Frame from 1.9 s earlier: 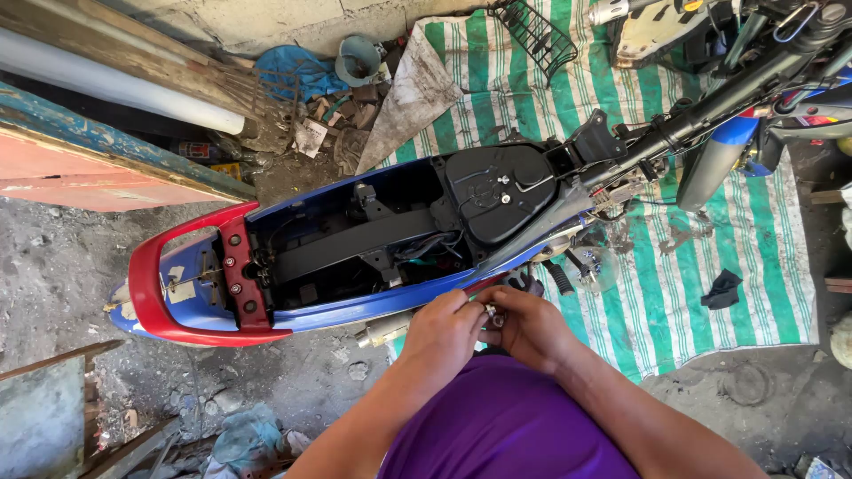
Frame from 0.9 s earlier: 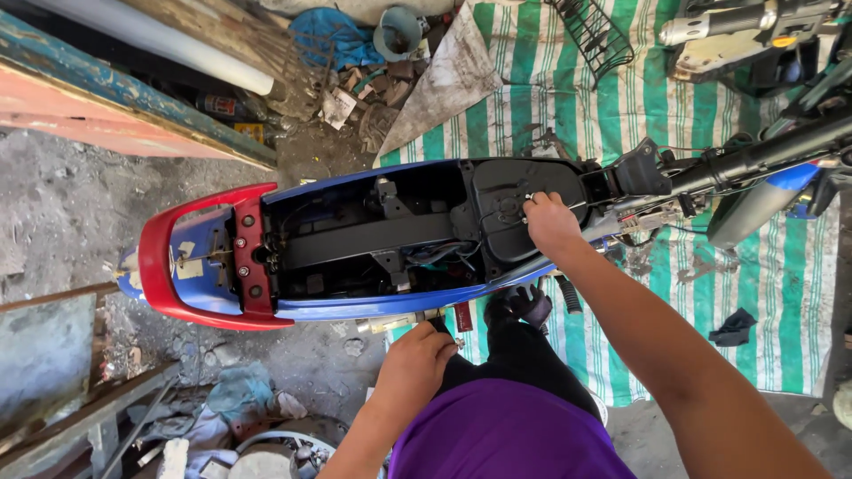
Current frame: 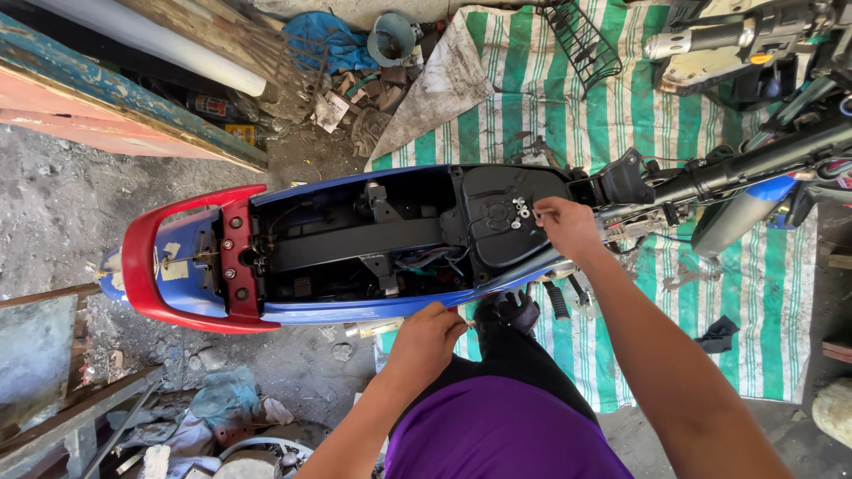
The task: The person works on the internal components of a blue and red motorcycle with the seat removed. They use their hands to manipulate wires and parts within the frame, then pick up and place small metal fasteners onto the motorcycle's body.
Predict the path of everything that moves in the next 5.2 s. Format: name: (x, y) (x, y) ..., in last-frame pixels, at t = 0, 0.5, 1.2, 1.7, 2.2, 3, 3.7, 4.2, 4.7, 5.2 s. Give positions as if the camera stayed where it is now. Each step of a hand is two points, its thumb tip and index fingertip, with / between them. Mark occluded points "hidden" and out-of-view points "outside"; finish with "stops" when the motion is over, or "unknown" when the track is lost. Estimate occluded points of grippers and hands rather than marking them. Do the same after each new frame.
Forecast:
small silver bolt: hidden (505, 322) (521, 320) (487, 332) (484, 289) (500, 288) (508, 284) (489, 280) hidden hidden
left hand: (464, 327)/(461, 328) (500, 324)/(496, 322) (456, 281)/(461, 273) (447, 281)/(461, 270) (466, 275)/(473, 272) (460, 275)/(462, 281) (482, 265)/(480, 272) (469, 230)/(481, 266) (473, 228)/(474, 257) (478, 226)/(475, 254)
right hand: (544, 218)/(534, 209) (512, 323)/(499, 310) (524, 322)/(517, 311) (488, 335)/(484, 327) (486, 293)/(482, 285) (500, 290)/(496, 283) (509, 287)/(506, 280) (492, 280)/(487, 273) (491, 283)/(484, 284) (488, 284)/(485, 284)

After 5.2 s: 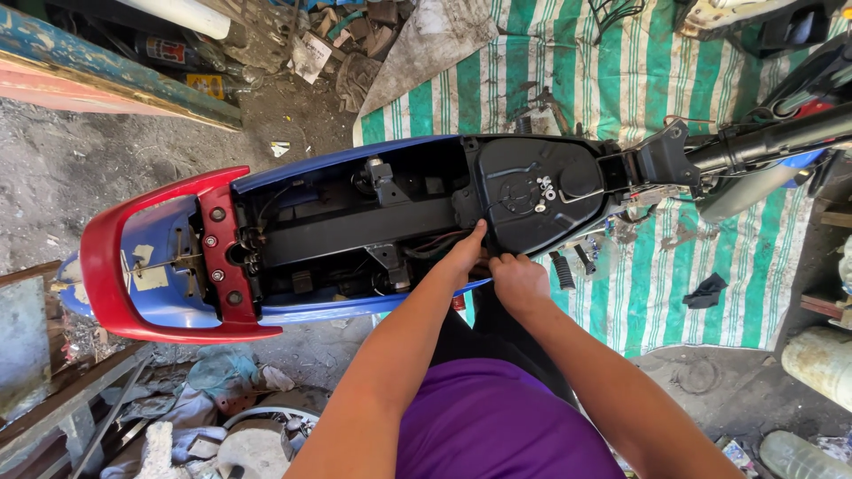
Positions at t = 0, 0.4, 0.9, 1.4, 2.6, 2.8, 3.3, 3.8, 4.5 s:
right hand: (503, 270)/(500, 271) (502, 270)/(500, 271) (502, 270)/(501, 270) (503, 270)/(503, 271) (505, 270)/(503, 268) (506, 270)/(505, 270) (507, 269)/(505, 268) (514, 256)/(522, 257) (562, 217)/(566, 202)

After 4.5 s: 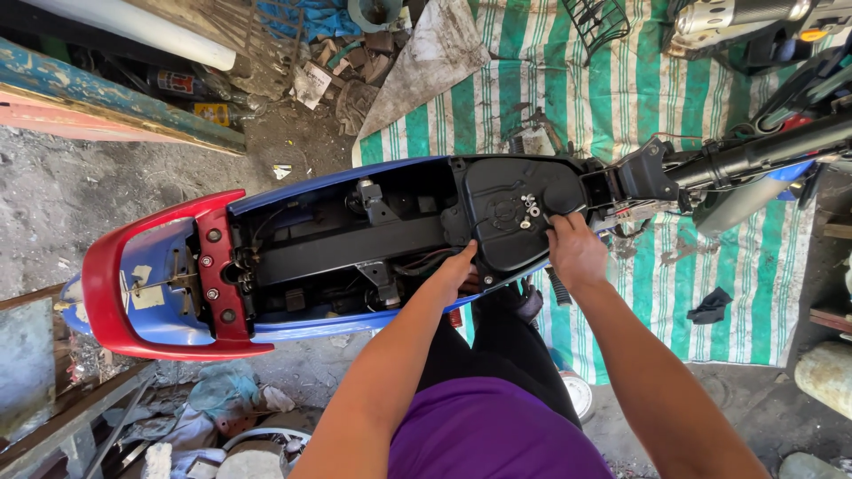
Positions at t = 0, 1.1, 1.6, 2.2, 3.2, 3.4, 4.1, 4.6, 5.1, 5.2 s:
silver L-shaped hex key: (567, 213) (505, 281) (498, 281) (503, 282) (493, 283) (487, 285) (501, 283) (496, 285) (497, 280) (497, 276)
left hand: (474, 239)/(480, 266) (477, 237)/(481, 265) (481, 235)/(484, 264) (480, 237)/(481, 263) (479, 243)/(478, 262) (484, 255)/(482, 269) (484, 261)/(481, 270) stops
right hand: (549, 234)/(552, 220) (505, 278)/(500, 272) (495, 283)/(494, 272) (498, 289)/(493, 269) (505, 280)/(489, 273) (502, 289)/(483, 272) (494, 282)/(498, 279) (501, 281)/(492, 278) (494, 278)/(497, 273) (500, 279)/(495, 267)

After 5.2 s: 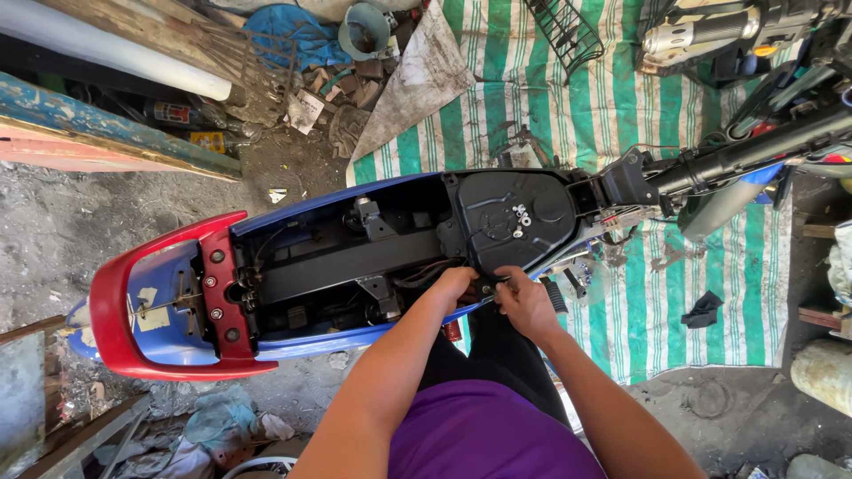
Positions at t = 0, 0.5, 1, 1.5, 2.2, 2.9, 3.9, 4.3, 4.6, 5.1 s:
silver L-shaped hex key: (495, 282) (494, 285) (491, 292) (491, 296) (496, 296) (494, 294) (487, 302) (492, 298) (484, 298) (486, 288)
right hand: (498, 286)/(493, 274) (500, 295)/(489, 281) (489, 294)/(485, 290) (489, 301)/(484, 294) (503, 301)/(480, 289) (485, 298)/(486, 293) (487, 299)/(482, 291) (484, 297)/(483, 292) (481, 296)/(487, 294) (480, 290)/(495, 294)

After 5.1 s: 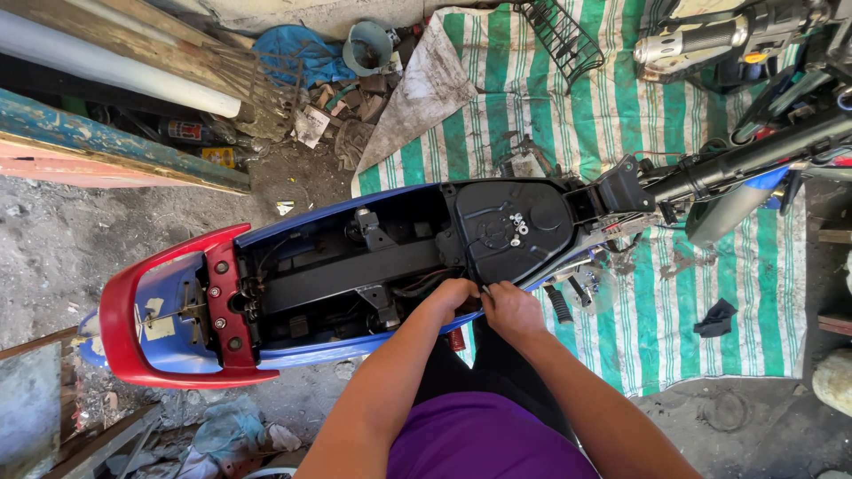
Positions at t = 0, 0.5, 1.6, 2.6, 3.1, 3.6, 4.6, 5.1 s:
left hand: (481, 291)/(469, 291) (491, 316)/(482, 294) (478, 306)/(476, 301) (473, 294)/(473, 300) (478, 306)/(472, 303) (480, 303)/(474, 303) (476, 304)/(473, 301) (473, 292)/(471, 301)

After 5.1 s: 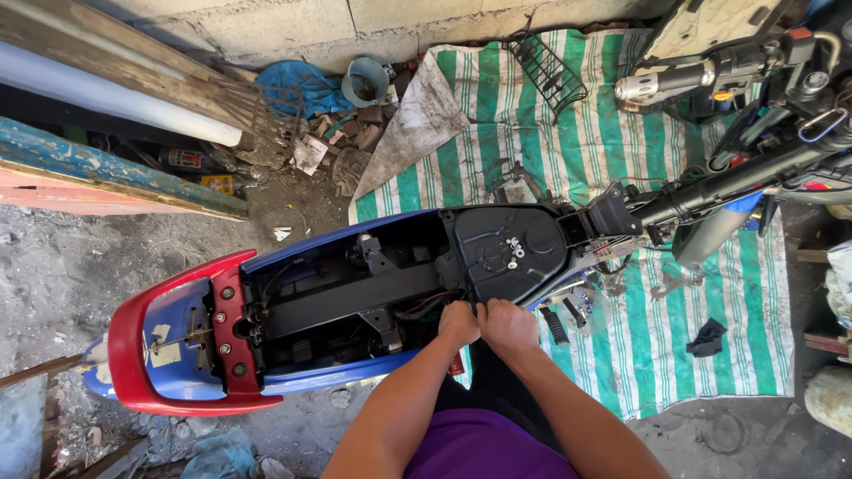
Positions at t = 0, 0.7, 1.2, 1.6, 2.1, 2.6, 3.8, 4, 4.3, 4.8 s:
left hand: (475, 316)/(473, 324) (483, 332)/(474, 328) (481, 335)/(473, 327) (484, 329)/(476, 329) (480, 317)/(473, 326) (481, 320)/(468, 308) (480, 283)/(482, 278) (501, 276)/(502, 265) (518, 279)/(513, 256) (519, 274)/(518, 268)
right hand: (478, 308)/(494, 317) (487, 323)/(499, 321) (494, 323)/(495, 318) (491, 320)/(500, 319) (480, 323)/(497, 332) (485, 324)/(502, 329) (509, 329)/(514, 337) (519, 337)/(522, 349) (527, 344)/(523, 343) (558, 308)/(554, 307)

